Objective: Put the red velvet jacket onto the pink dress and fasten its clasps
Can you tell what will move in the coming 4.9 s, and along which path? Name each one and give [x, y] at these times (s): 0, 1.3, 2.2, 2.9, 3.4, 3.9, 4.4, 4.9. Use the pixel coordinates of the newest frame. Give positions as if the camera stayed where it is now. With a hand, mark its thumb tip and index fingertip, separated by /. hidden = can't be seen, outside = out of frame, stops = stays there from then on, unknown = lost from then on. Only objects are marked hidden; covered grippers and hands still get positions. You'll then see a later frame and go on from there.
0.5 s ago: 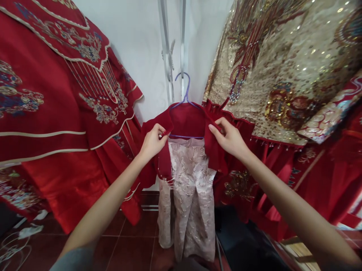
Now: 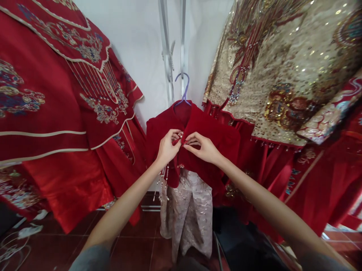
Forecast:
left hand: [181, 140]/[181, 133] [186, 140]/[186, 139] [188, 140]/[189, 142] [191, 139]/[192, 140] [192, 140]/[192, 140] [192, 139]/[192, 140] [186, 135]/[189, 138] [198, 150]/[201, 145]
right hand: [185, 147]/[187, 142] [189, 137]/[188, 132] [190, 139]/[188, 134] [194, 138]/[192, 133] [195, 138]/[192, 131] [195, 138]/[193, 132] [190, 162]/[196, 144] [220, 143]/[219, 141]

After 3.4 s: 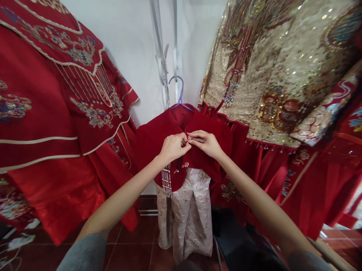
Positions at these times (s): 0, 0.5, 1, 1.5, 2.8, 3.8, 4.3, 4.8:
left hand: [188, 144]/[187, 143] [187, 143]/[187, 143] [181, 139]/[185, 142] [193, 154]/[197, 148] [169, 158]/[162, 153] [166, 157]/[165, 153] [166, 157]/[165, 155] [165, 166]/[163, 161]
right hand: [190, 142]/[187, 135] [190, 142]/[188, 136] [186, 166]/[191, 148] [215, 147]/[214, 145] [174, 164]/[174, 158] [171, 156]/[172, 156] [169, 154]/[171, 155] [190, 155]/[192, 156]

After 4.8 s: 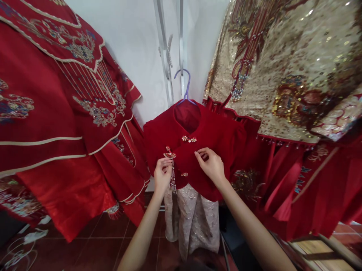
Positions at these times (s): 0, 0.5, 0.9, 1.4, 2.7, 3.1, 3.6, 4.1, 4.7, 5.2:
left hand: [171, 164]/[169, 160] [186, 178]/[183, 171] [187, 173]/[185, 167] [187, 174]/[185, 166] [192, 174]/[186, 165] [187, 168]/[187, 168] [181, 175]/[180, 176] [182, 176]/[180, 172] [182, 176]/[181, 173] [177, 179]/[175, 177]
right hand: [198, 152]/[199, 153] [194, 170]/[192, 166] [192, 171]/[191, 167] [198, 167]/[201, 168] [198, 170]/[203, 170] [198, 170]/[203, 170] [196, 170]/[200, 169] [185, 173]/[184, 170] [185, 172]/[182, 169] [202, 174]/[199, 172]

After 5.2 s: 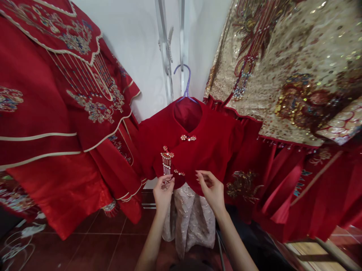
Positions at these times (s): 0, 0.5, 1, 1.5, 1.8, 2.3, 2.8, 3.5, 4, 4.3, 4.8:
left hand: [174, 179]/[172, 177] [181, 179]/[183, 175] [179, 180]/[181, 171] [182, 182]/[181, 175] [179, 183]/[178, 175] [181, 181]/[180, 178] [182, 177]/[180, 178] [169, 159]/[170, 157] [168, 158]/[168, 154] [169, 156]/[170, 154] [172, 155]/[170, 153]
right hand: [200, 175]/[197, 172] [189, 177]/[188, 171] [185, 173]/[185, 172] [185, 176]/[187, 174] [185, 177]/[185, 175] [186, 176]/[186, 174] [186, 176]/[185, 175] [190, 183]/[190, 182] [188, 184]/[188, 184] [190, 188]/[191, 189] [193, 193]/[193, 194]

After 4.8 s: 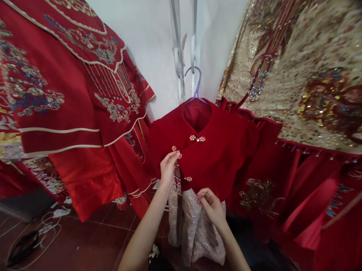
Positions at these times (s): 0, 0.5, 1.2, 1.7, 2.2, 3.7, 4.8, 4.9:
red velvet jacket: [198, 148] [199, 149] [202, 151] [201, 153] [201, 118] [140, 171] [153, 177] [146, 182]
pink brocade dress: [195, 211] [195, 211] [195, 211] [195, 211] [195, 211] [198, 191] [198, 193] [196, 197]
left hand: [180, 154]/[178, 152] [187, 151]/[191, 155] [199, 144]/[199, 145] [186, 141]/[183, 132] [151, 106]/[152, 103] [139, 139]/[139, 139] [147, 131]/[146, 130] [147, 143]/[147, 142]
right hand: [199, 195]/[200, 197] [200, 197]/[201, 199] [208, 190]/[209, 191] [177, 146]/[194, 130] [226, 118]/[256, 93] [229, 118]/[227, 118] [259, 127]/[255, 127] [256, 142]/[252, 144]

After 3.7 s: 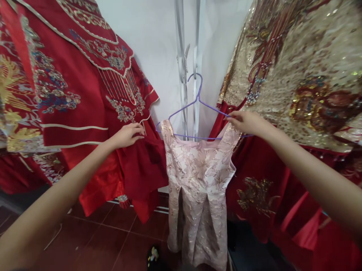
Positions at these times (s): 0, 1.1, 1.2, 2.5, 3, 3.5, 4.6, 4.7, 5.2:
red velvet jacket: [144, 167] [156, 174] [149, 178] [183, 191] [186, 190] [144, 179] [153, 169] [157, 170] [146, 168]
pink brocade dress: [198, 190] [198, 192] [196, 196] [232, 199] [224, 196] [206, 193] [206, 191] [207, 192] [203, 189]
left hand: [144, 137]/[144, 138] [151, 130]/[150, 129] [151, 141]/[151, 141] [199, 159]/[204, 160] [193, 153]/[197, 154] [151, 140]/[148, 139] [168, 124]/[166, 123] [171, 122]/[170, 121] [152, 127]/[150, 127]
right hand: [228, 119]/[226, 120] [256, 128]/[252, 128] [253, 142]/[249, 145] [264, 114]/[262, 117] [228, 118]/[228, 122] [236, 111]/[235, 116] [237, 111]/[236, 115] [237, 112]/[235, 116] [232, 110]/[233, 122]

